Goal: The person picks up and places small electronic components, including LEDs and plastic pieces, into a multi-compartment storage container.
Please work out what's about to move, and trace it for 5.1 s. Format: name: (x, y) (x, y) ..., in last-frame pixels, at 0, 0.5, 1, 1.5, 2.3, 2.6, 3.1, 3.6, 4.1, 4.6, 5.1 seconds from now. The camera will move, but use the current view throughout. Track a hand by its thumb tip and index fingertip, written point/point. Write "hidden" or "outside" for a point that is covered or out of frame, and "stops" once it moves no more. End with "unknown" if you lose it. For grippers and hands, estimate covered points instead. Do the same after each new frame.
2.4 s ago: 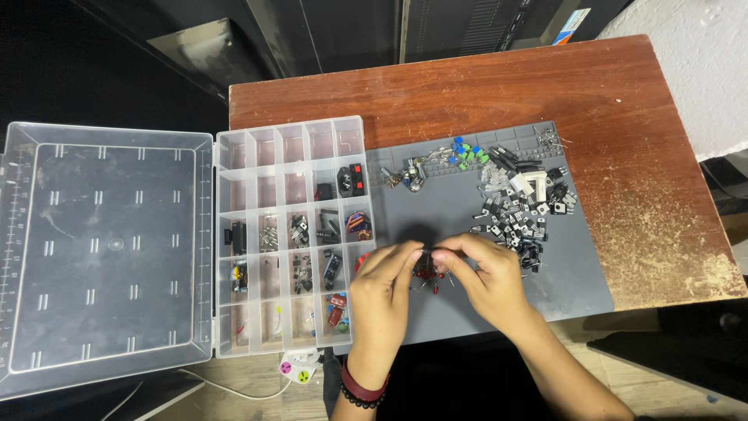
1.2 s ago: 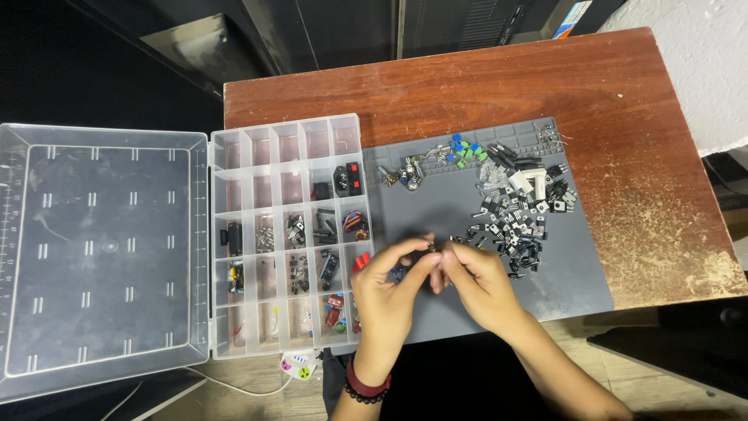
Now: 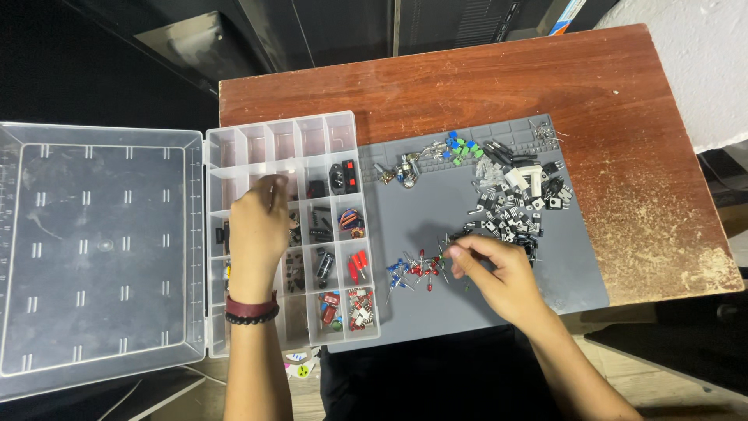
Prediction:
black audio jack plug: (275, 194) (287, 181) stops
black audio jack plug with silver tip: (498, 149) (498, 149) (498, 149) (499, 153) (427, 235) (426, 238) (428, 240) (426, 241) (427, 242) stops
left hand: (279, 181)/(286, 181) (288, 203)/(297, 199) (315, 216)/(310, 204) (387, 245)/(390, 231) (410, 248)/(416, 238) (404, 247)/(413, 240) (404, 251)/(412, 239) (407, 251)/(413, 238) (409, 251)/(416, 239) (405, 248)/(408, 238) (412, 249)/(416, 238)
right hand: (453, 248)/(450, 264) (454, 247)/(449, 260) (497, 173)/(507, 156) (500, 159)/(495, 148) (440, 238)/(437, 228) (436, 243)/(431, 234) (427, 253)/(429, 218) (432, 242)/(421, 227) (430, 247)/(422, 236) (433, 248)/(432, 231) (430, 249)/(430, 233)

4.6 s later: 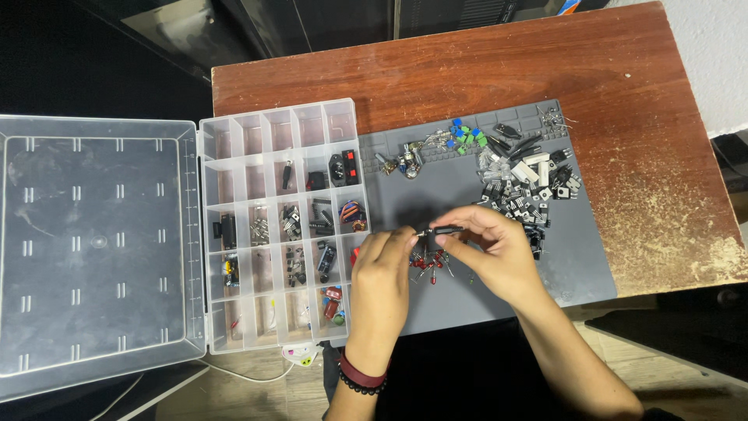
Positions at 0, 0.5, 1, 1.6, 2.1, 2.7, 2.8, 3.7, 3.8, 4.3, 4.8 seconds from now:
black audio jack plug with silver tip: (439, 232) (438, 233) (438, 235) (429, 236) (425, 236) (423, 239) (423, 239) (426, 245) (386, 225) (275, 166) (286, 173)
left hand: (409, 243)/(412, 232) (417, 244)/(421, 232) (414, 242)/(418, 232) (410, 243)/(414, 234) (404, 244)/(411, 234) (405, 246)/(411, 235) (404, 246)/(411, 236) (403, 252)/(415, 247) (371, 234)/(378, 229) (261, 165)/(264, 161) (279, 163)/(278, 166)
right hand: (439, 241)/(437, 224) (435, 243)/(435, 226) (434, 246)/(439, 203) (439, 244)/(438, 235) (441, 241)/(434, 227) (437, 239)/(435, 251) (437, 237)/(438, 261) (441, 234)/(439, 273) (455, 228)/(434, 264) (452, 235)/(451, 256) (462, 228)/(459, 248)

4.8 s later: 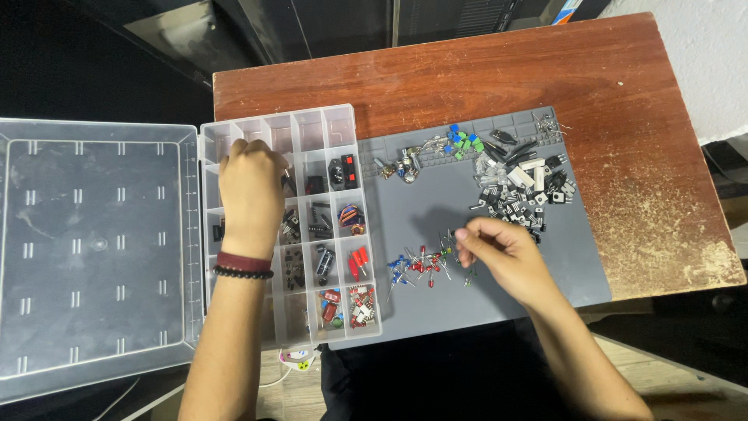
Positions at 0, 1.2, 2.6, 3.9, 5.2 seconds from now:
black audio jack plug with gold tip: (496, 150) (495, 152) (432, 238) stops
left hand: (279, 166)/(278, 169) (379, 236)/(376, 225) (419, 248)/(422, 228) (407, 243)/(413, 238) (409, 242)/(413, 239)
right hand: (459, 232)/(456, 252) (499, 159)/(498, 148) (431, 245)/(434, 235) (427, 241)/(425, 233) (430, 246)/(429, 227)

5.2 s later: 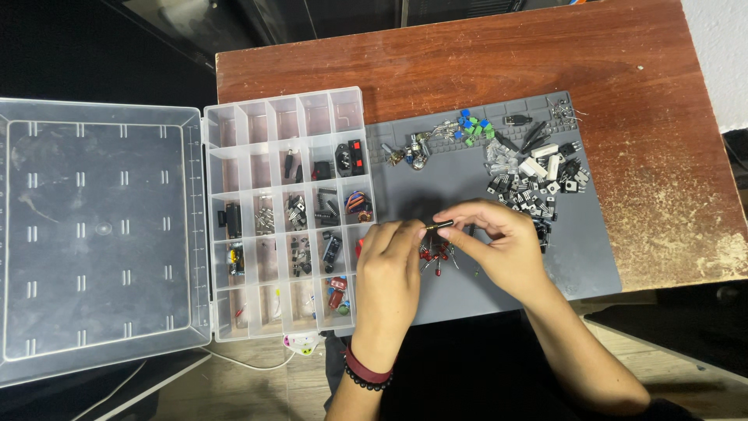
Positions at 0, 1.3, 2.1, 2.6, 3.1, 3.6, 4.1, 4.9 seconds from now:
black audio jack plug with gold tip: (441, 225) (440, 227) (436, 229) (438, 231) (437, 228) (378, 201) (285, 175) (295, 167)
left hand: (419, 230)/(423, 227) (422, 231)/(426, 224) (421, 232)/(423, 226) (424, 235)/(426, 228) (423, 233)/(425, 227) (359, 208)/(369, 200) (274, 170)/(276, 167) (417, 230)/(414, 219)
right hand: (440, 235)/(439, 215) (446, 228)/(435, 221) (443, 230)/(430, 230) (438, 232)/(430, 243) (435, 233)/(432, 232) (450, 219)/(446, 247) (458, 217)/(458, 245) (509, 148)/(517, 133)

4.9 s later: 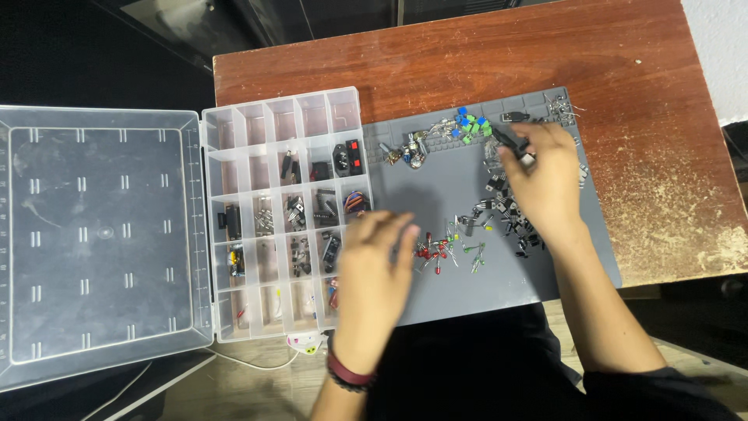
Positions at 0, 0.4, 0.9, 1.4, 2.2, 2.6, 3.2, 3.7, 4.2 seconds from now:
black barrel socket connector: (506, 140) (508, 147) (466, 175) (433, 213) (440, 214) (441, 221) (423, 214) (417, 213) (425, 226)
left hand: (414, 229)/(411, 218) (440, 245)/(438, 233) (436, 234)/(432, 217) (422, 222)/(425, 212) (434, 223)/(432, 211) (442, 226)/(439, 213) (415, 219)/(425, 203) (414, 218)/(419, 207) (413, 221)/(421, 201)
right hand: (506, 145)/(513, 129) (500, 151)/(504, 141) (473, 176)/(471, 167) (452, 210)/(449, 205) (450, 203)/(440, 208) (445, 209)/(437, 212) (431, 218)/(417, 210) (436, 210)/(420, 218) (430, 232)/(426, 216)

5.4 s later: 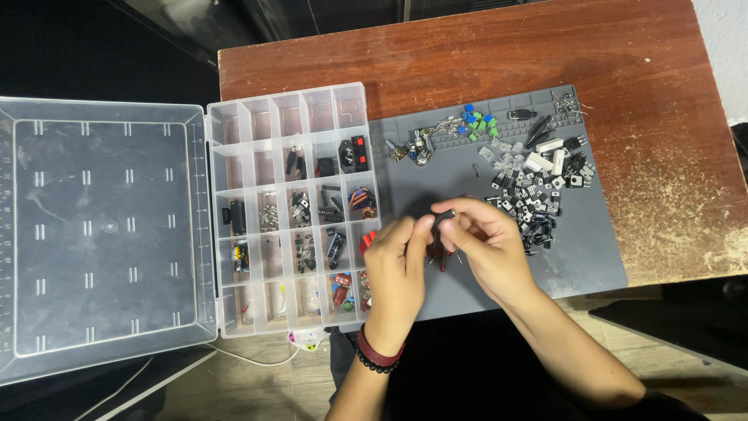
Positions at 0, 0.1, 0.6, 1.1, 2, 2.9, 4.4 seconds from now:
left hand: (431, 219)/(429, 246) (432, 220)/(439, 243) (451, 231)/(443, 210) (444, 227)/(445, 206) (452, 235)/(432, 204) (434, 224)/(430, 213) (442, 230)/(435, 208)
right hand: (446, 223)/(438, 207) (444, 217)/(437, 209) (434, 228)/(430, 220) (433, 229)/(436, 220) (440, 224)/(440, 216) (445, 222)/(445, 213) (447, 226)/(441, 210)

